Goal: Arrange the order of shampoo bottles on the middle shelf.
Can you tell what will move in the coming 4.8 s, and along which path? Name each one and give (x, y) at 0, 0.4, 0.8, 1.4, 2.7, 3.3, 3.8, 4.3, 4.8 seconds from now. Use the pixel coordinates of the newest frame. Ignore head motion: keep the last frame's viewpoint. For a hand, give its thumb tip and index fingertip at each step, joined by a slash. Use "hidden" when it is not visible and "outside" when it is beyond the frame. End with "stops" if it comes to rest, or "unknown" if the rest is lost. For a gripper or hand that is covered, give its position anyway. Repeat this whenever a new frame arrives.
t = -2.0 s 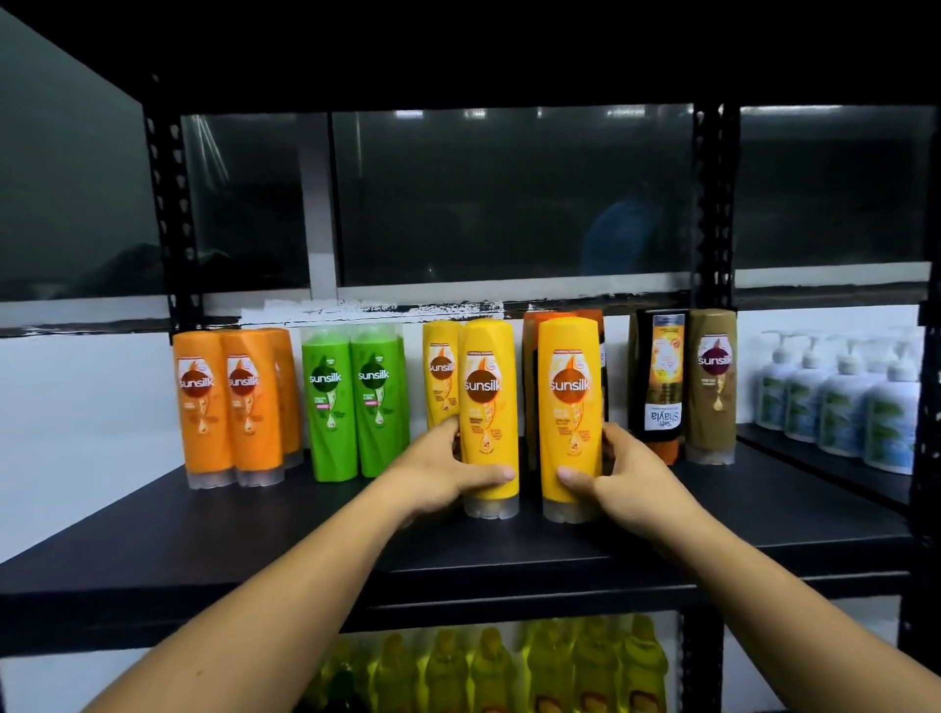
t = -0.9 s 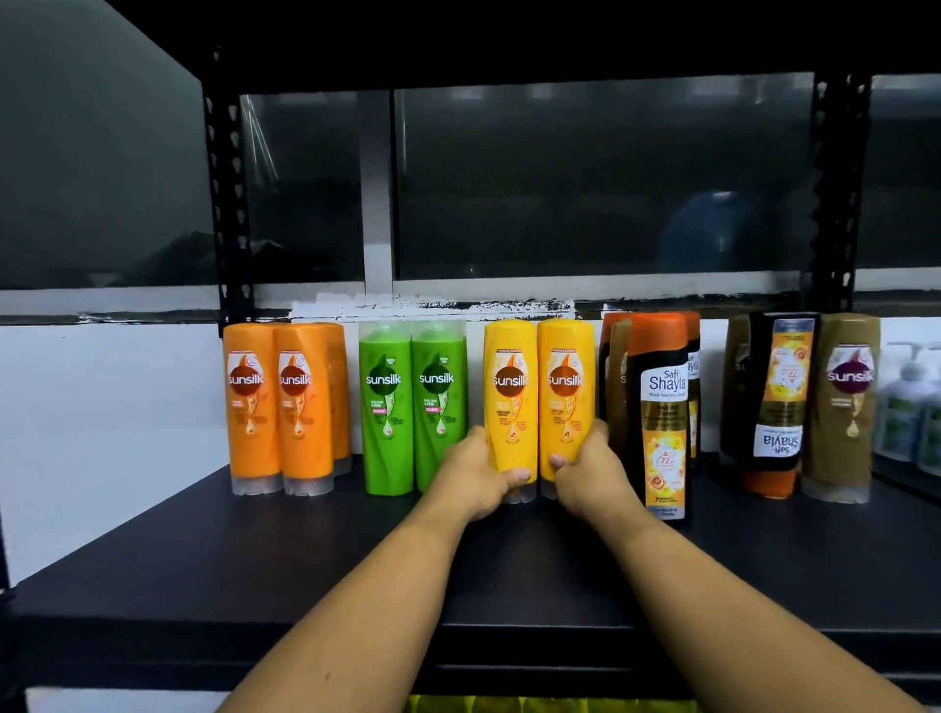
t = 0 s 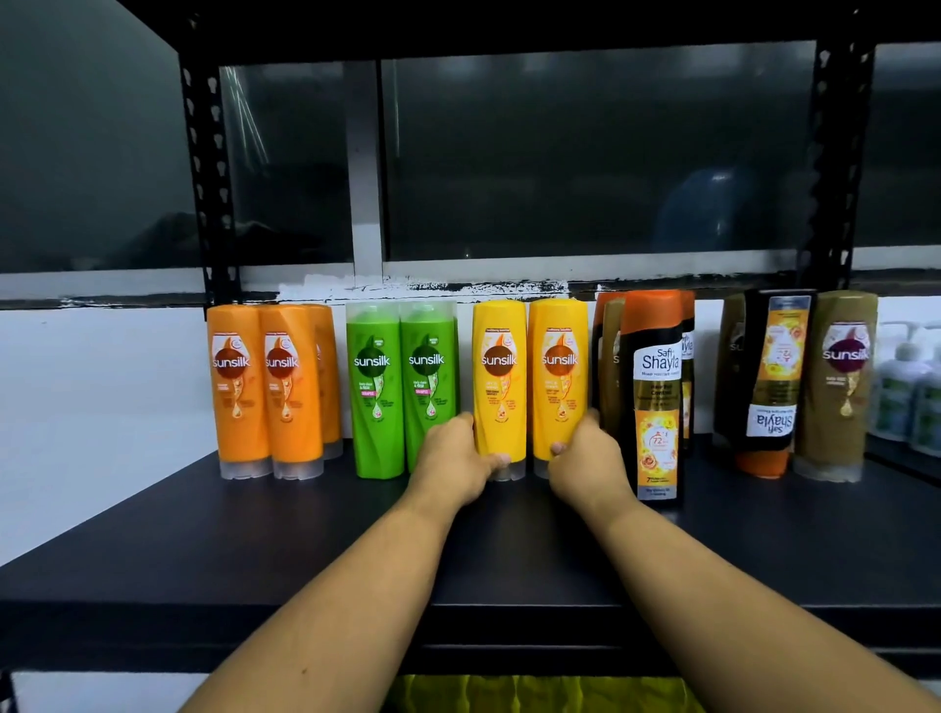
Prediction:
black Safi Shayla bottle with orange cap: (653, 398) (653, 398) (653, 398) (653, 398) (653, 398) (668, 397) (623, 400) (616, 399) (649, 389)
gold Sunsilk bottle: (610, 365) (610, 365) (610, 365) (610, 365) (610, 365) (629, 378) (643, 387) (706, 399) (737, 403)
left hand: (508, 457)/(482, 432) (500, 462)/(485, 445) (502, 457)/(485, 444) (498, 454)/(485, 443) (562, 535)/(556, 502) (653, 458)/(610, 409) (619, 459)/(593, 419) (613, 460)/(593, 418) (646, 444)/(616, 418)
right hand: (559, 450)/(575, 426) (560, 457)/(577, 432) (558, 457)/(575, 430) (559, 456)/(572, 430) (616, 542)/(598, 518) (672, 449)/(668, 428) (621, 423)/(653, 388) (690, 444)/(705, 415) (725, 478)/(735, 438)

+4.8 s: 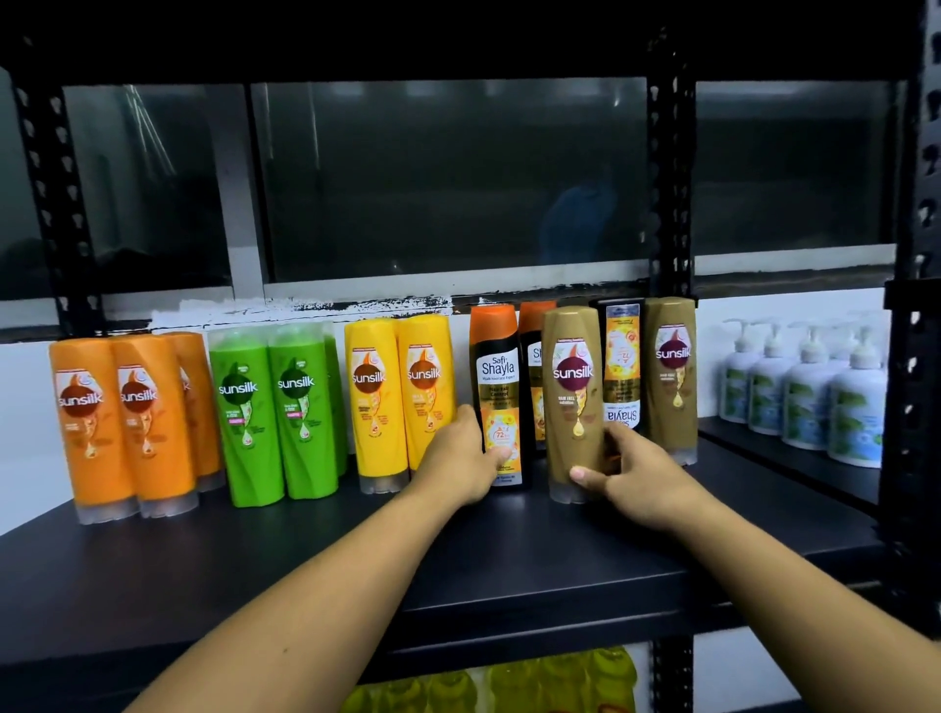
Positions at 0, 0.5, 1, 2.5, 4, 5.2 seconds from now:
black Safi Shayla bottle with orange cap: (622, 373) (622, 373) (622, 373) hidden (619, 382) (567, 403)
gold Sunsilk bottle: (573, 404) (576, 403) (563, 407) (630, 410) (682, 410) (682, 410)
left hand: (507, 447)/(482, 425) (510, 438)/(485, 427) (583, 470)/(546, 423) (558, 494)/(576, 460) (640, 419)/(603, 389) (510, 515)/(497, 485)
right hand: (569, 473)/(580, 435) (572, 466)/(580, 430) (604, 430)/(599, 418) (599, 450)/(632, 410) (602, 510)/(605, 477) (549, 472)/(580, 423)

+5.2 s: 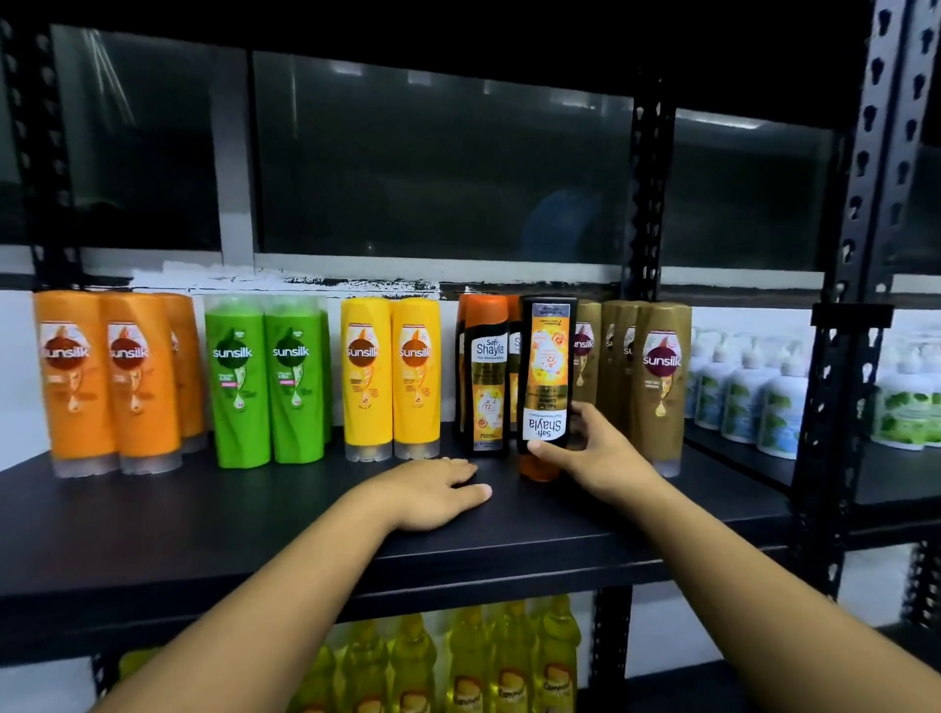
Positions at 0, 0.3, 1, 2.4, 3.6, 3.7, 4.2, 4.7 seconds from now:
black Safi Shayla bottle with orange cap: (545, 388) (561, 395) (596, 407) (530, 376) stops
left hand: (489, 484)/(476, 459) (489, 484)/(471, 461) (483, 486)/(468, 469) (495, 418)/(478, 388) (479, 423)/(466, 409) (481, 435)/(465, 419) (540, 492)/(528, 462) (620, 488)/(597, 471)
right hand: (527, 447)/(555, 407) (540, 453)/(562, 423) (625, 377)/(666, 335) (527, 398)/(537, 379) (525, 417)/(541, 384) (526, 423)/(539, 390) (576, 487)/(571, 446) (651, 444)/(689, 408)

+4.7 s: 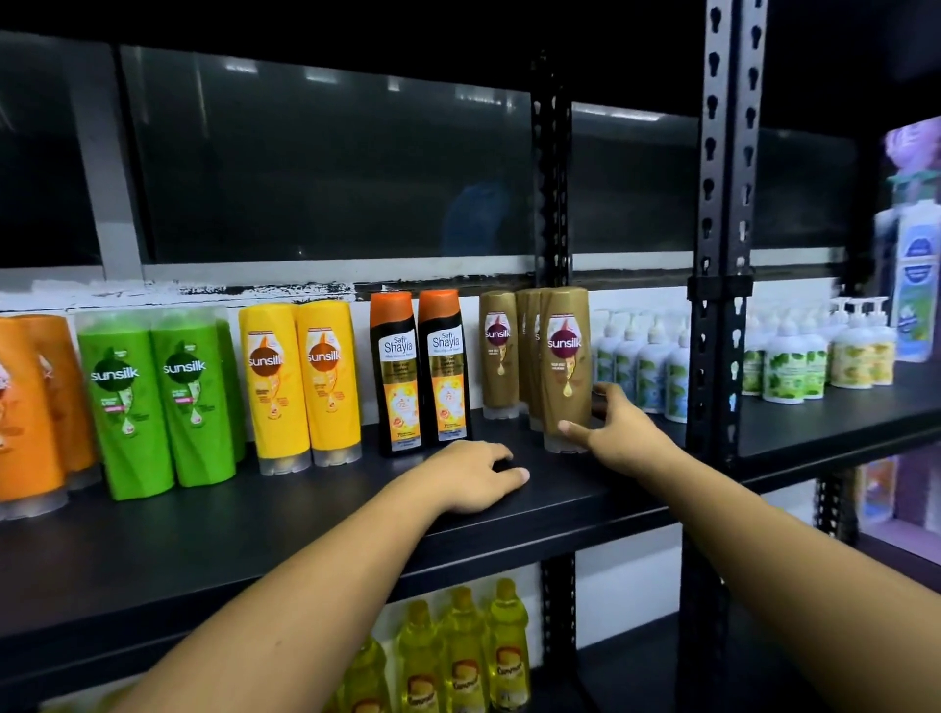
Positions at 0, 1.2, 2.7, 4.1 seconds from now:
gold Sunsilk bottle: (566, 370) (510, 362) stops
gold Sunsilk bottle: (537, 360) (557, 357) (546, 358) (546, 358)
left hand: (531, 468)/(515, 455) (521, 409)/(492, 391) (464, 473)/(444, 442) (412, 460)/(403, 427)
right hand: (560, 423)/(594, 385) (542, 397)/(564, 379) (503, 458)/(513, 454) (421, 452)/(446, 421)

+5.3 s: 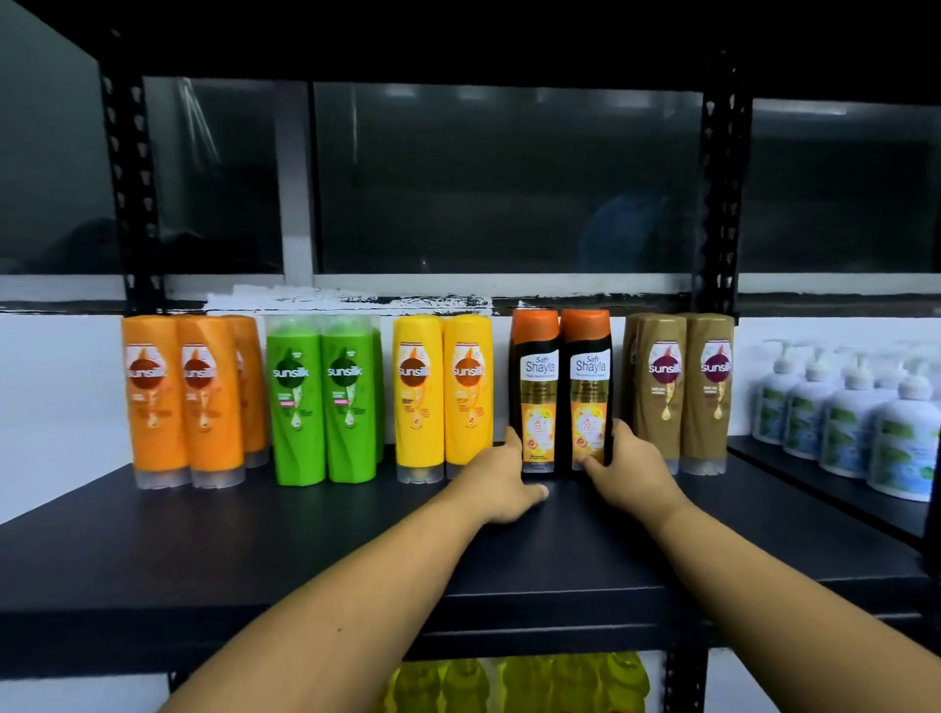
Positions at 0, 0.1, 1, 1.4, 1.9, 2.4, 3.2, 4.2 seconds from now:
left hand: (549, 488)/(511, 420) (540, 503)/(507, 438) (415, 463)/(387, 416) (425, 452)/(406, 393) (427, 461)/(397, 406) (335, 527)/(334, 493) (305, 449)/(288, 413) (302, 513)/(293, 471)
right hand: (582, 458)/(603, 435) (577, 466)/(599, 438) (445, 446)/(476, 422) (452, 453)/(488, 396) (462, 453)/(484, 418) (357, 525)/(372, 496) (329, 446)/(367, 404) (355, 513)/(375, 474)

